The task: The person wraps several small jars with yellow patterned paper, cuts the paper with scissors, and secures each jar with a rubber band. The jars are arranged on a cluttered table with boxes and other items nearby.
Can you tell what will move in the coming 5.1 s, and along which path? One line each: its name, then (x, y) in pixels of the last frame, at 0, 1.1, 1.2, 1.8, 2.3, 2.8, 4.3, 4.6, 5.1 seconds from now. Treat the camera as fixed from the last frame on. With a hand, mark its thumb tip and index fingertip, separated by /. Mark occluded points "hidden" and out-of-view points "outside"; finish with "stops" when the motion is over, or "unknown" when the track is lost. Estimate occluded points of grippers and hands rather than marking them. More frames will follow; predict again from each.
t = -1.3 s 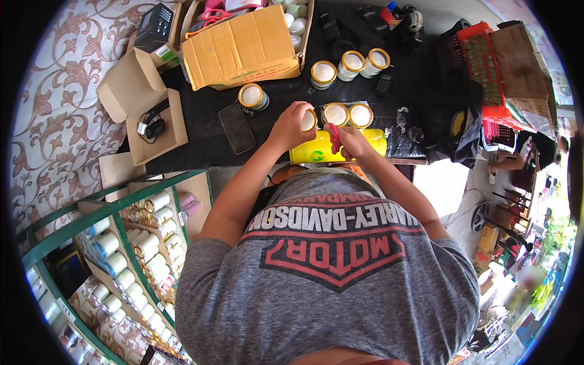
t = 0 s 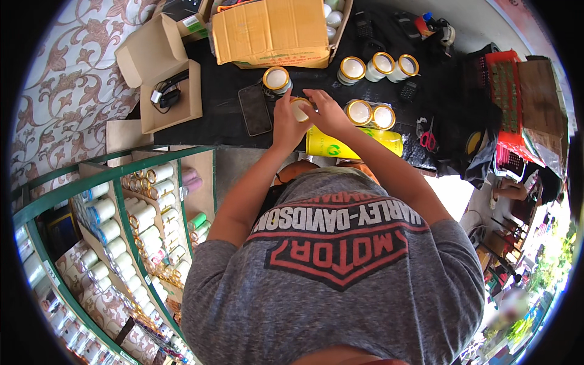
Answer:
left hand: (312, 118)/(290, 89) (318, 125)/(305, 93) (319, 124)/(306, 95) (315, 123)/(304, 97) (307, 116)/(282, 100) (311, 112)/(286, 97) (300, 123)/(291, 98) (300, 124)/(293, 100) (295, 125)/(289, 101)
right hand: (304, 106)/(308, 93) (304, 90)/(305, 96) (305, 90)/(307, 96) (306, 94)/(308, 97) (309, 90)/(307, 104) (311, 98)/(308, 113) (302, 97)/(306, 106) (306, 106)/(313, 108) (304, 93)/(304, 104)

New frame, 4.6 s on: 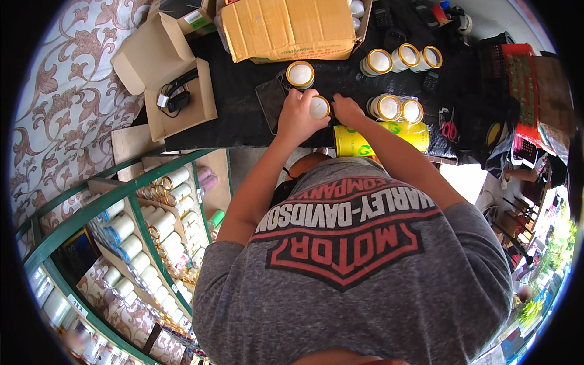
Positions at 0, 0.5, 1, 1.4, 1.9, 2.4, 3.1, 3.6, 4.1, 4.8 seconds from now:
white jar with yellow rim: (318, 108) (315, 111) (310, 110) (312, 112) (347, 84) (344, 79) stops
pink-handled scissors: (450, 127) (450, 127) (450, 127) (450, 127) (450, 127) (450, 127) (450, 127) (444, 125) (447, 138) (396, 146)
left hand: (326, 121)/(317, 96) (321, 122)/(313, 97) (315, 117)/(303, 98) (322, 118)/(319, 107) (356, 94)/(356, 86) (380, 101)/(381, 79) (389, 122)/(399, 100) unknown
right hand: (327, 100)/(334, 101) (325, 86)/(325, 98) (324, 86)/(328, 89) (377, 92)/(372, 87) (464, 121)/(466, 117) (442, 126)/(448, 121) (395, 123)/(399, 97) (439, 127)/(445, 126) (441, 134)/(439, 131) (387, 139)/(397, 145)

